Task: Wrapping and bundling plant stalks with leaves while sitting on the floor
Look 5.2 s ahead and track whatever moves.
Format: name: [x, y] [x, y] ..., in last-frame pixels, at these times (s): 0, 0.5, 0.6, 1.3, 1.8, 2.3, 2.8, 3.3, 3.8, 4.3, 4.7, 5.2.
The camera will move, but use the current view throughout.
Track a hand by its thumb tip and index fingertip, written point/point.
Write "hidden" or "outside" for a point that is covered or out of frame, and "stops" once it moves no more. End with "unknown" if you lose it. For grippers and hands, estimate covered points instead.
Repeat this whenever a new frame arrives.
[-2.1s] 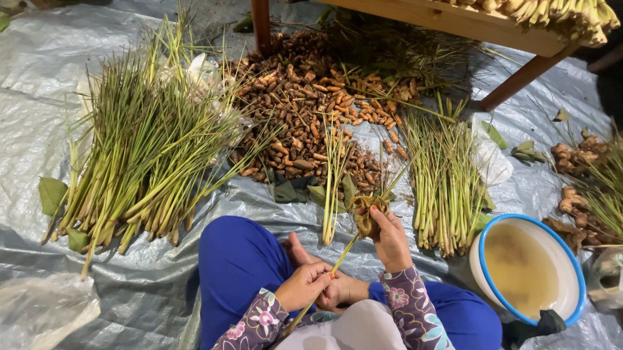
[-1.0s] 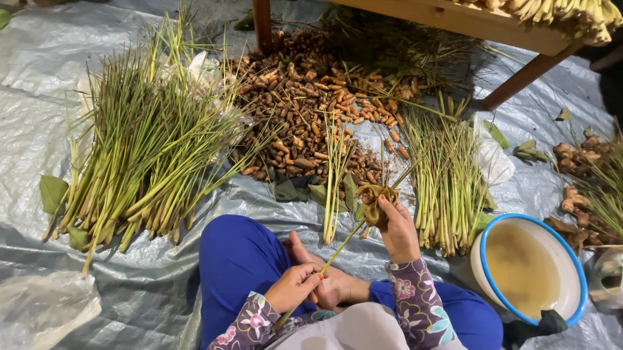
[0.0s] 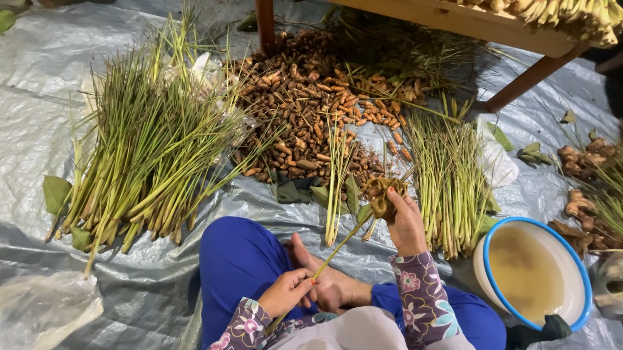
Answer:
crumpled yellow-brown cloth: [383, 195] [386, 187] [387, 186] [391, 176] [395, 170] [420, 155] [363, 222] [342, 230] [349, 232] [337, 229] [355, 223] [336, 229]
lemongrass stalk: [342, 244] [339, 243] [339, 242] [337, 241] [335, 241] [326, 244] [328, 221] [359, 198] [345, 194] [354, 173] [359, 205] [375, 159]
left hand: [315, 281]/[318, 286] [313, 279]/[315, 285] [313, 279]/[315, 283] [311, 277]/[313, 284] [310, 277]/[314, 282] [309, 273]/[313, 278] [322, 239]/[327, 230] [337, 242]/[335, 228] [334, 252]/[338, 252] [340, 258]/[334, 261] [347, 266]/[350, 262] [338, 248]/[340, 250]
right hand: [390, 191]/[384, 188] [392, 182]/[387, 177] [392, 179]/[387, 175] [399, 169]/[394, 164] [399, 161]/[393, 157] [437, 154]/[425, 145] [373, 217]/[363, 205] [343, 225]/[338, 225] [361, 219]/[345, 216] [342, 228]/[335, 227] [364, 209]/[350, 208] [339, 241]/[331, 238]

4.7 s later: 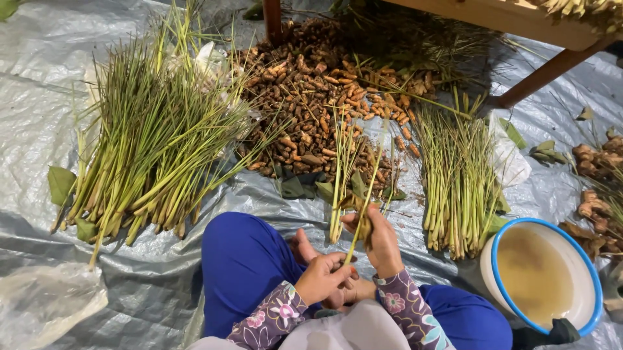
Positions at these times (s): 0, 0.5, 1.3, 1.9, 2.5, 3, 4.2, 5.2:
crumpled yellow-brown cloth: [361, 223] [342, 229] [344, 228] [344, 239] [340, 242] [345, 232] [352, 225] [353, 223]
lemongrass stalk: [366, 204] [383, 157] [373, 159] [334, 142] [359, 150] [354, 167] [360, 189] [361, 208]
left hand: [352, 266]/[355, 262] [343, 247]/[345, 249] [349, 262]/[349, 273] [341, 249]/[347, 245] [343, 264]/[348, 264] [347, 274]/[350, 274] [349, 272]/[353, 272] [348, 271]/[347, 273]
right hand: [371, 208]/[356, 207] [344, 240]/[336, 237] [350, 225]/[344, 223] [343, 251]/[342, 222] [342, 237]/[340, 240] [347, 226]/[341, 226] [353, 219]/[349, 220] [357, 216]/[352, 217]

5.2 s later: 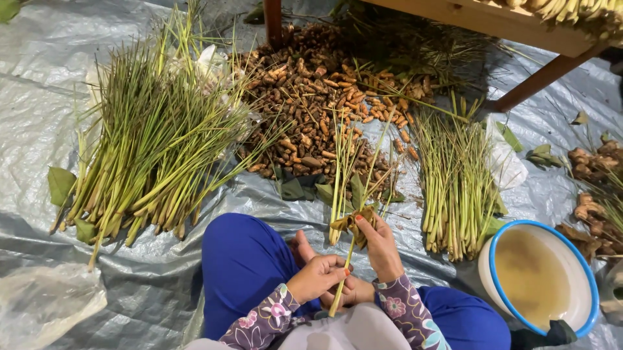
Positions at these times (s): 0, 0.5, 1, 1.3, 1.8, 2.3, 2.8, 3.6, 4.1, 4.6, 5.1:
crumpled yellow-brown cloth: [354, 224] [356, 222] [358, 220] [359, 218] [367, 212] [370, 210] [374, 206] [380, 202] [390, 194] [392, 183] [400, 178]
lemongrass stalk: [362, 209] [358, 223] [358, 231] [357, 233] [358, 232] [356, 234] [351, 236] [349, 238] [349, 240] [345, 241] [342, 242]
left hand: [349, 272]/[348, 274] [349, 259]/[351, 261] [347, 268]/[353, 272] [343, 270]/[350, 273] [339, 276]/[344, 281] [328, 280]/[335, 284] [316, 282]/[319, 287] [305, 288]/[308, 294] [300, 295]/[302, 300] [295, 295]/[298, 300] [293, 293]/[296, 298]
right hand: [358, 217]/[353, 218] [359, 215]/[356, 217] [365, 214]/[362, 211] [365, 213]/[364, 210] [373, 208]/[371, 205] [376, 205]/[375, 203] [382, 201]/[380, 197] [389, 197]/[387, 192] [398, 191]/[395, 187] [399, 178]/[396, 176] [410, 173]/[407, 172]

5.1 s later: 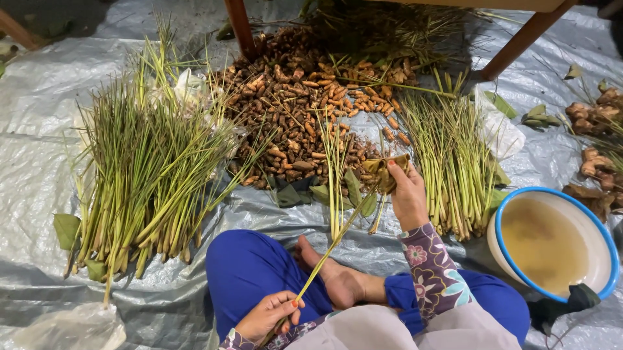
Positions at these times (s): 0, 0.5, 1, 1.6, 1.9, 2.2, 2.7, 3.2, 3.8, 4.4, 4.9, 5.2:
crumpled yellow-brown cloth: [384, 171] [458, 166] [389, 247] [393, 249] [410, 247] [394, 244] hidden hidden [399, 238] [366, 239] [361, 243] [369, 230]
lemongrass stalk: [334, 245] [304, 229] [326, 187] [342, 174] [342, 174] [342, 174] [342, 174] [342, 174] hidden hidden hidden hidden
lemongrass stalk: hidden hidden hidden hidden hidden hidden hidden [438, 169] [384, 185] [383, 203] stops
left hand: [298, 302]/[302, 307] [296, 262]/[301, 264] [329, 207]/[331, 205] [331, 206]/[330, 211] [350, 197]/[339, 185] [413, 195]/[408, 190] [445, 222]/[435, 220] [451, 221]/[439, 219] [381, 237]/[377, 236] [364, 256]/[365, 251] [368, 265]/[365, 262] [374, 263]/[376, 258]
right hand: [393, 165]/[390, 164] [472, 164]/[465, 155] [393, 250]/[389, 242] [403, 244]/[389, 241] [418, 238]/[410, 238] [394, 245]/[394, 248] [388, 254]/[386, 255] [392, 247]/[389, 253] [405, 239]/[399, 232] [369, 255]/[366, 250] [372, 242]/[364, 244] [385, 227]/[373, 227]

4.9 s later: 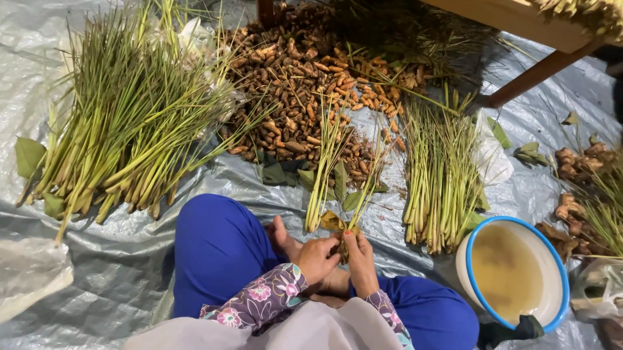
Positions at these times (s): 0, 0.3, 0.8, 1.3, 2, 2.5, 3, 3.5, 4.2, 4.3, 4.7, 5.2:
crumpled yellow-brown cloth: [337, 231] [348, 220] [338, 233] [334, 246] [337, 258] [354, 230] [360, 189] [356, 175] [343, 173] [343, 176] [342, 184] [343, 184]
lemongrass stalk: [364, 199] [365, 201] [366, 198] [369, 208] [366, 212] [376, 193] [391, 143] [386, 130] [361, 146] [362, 148] [357, 160] [358, 166]
left hand: [339, 255]/[336, 252] [346, 254]/[348, 250] [336, 248]/[341, 254] [337, 257]/[335, 264] [341, 267]/[349, 266] [345, 266]/[349, 269] [361, 213]/[368, 209] [358, 189]/[369, 183] [347, 202]/[353, 204] [345, 204]/[351, 207] [345, 203]/[352, 199] [346, 208]/[351, 206]
right hand: [348, 233]/[340, 233] [365, 221]/[352, 219] [341, 245]/[339, 229] [343, 246]/[342, 253] [342, 266]/[331, 247] [357, 233]/[348, 226] [365, 185]/[359, 181] [363, 178]/[359, 173] [351, 172]/[345, 172] [350, 174]/[345, 172] [345, 181]/[340, 182] [348, 181]/[344, 178]

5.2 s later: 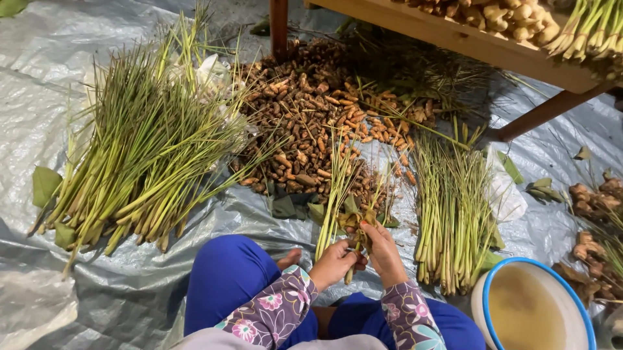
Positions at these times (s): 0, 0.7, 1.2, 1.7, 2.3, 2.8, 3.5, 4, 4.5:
lemongrass stalk: [371, 208] [370, 213] [372, 221] [365, 225] [365, 229] [365, 233] [367, 236] [362, 239] [359, 242]

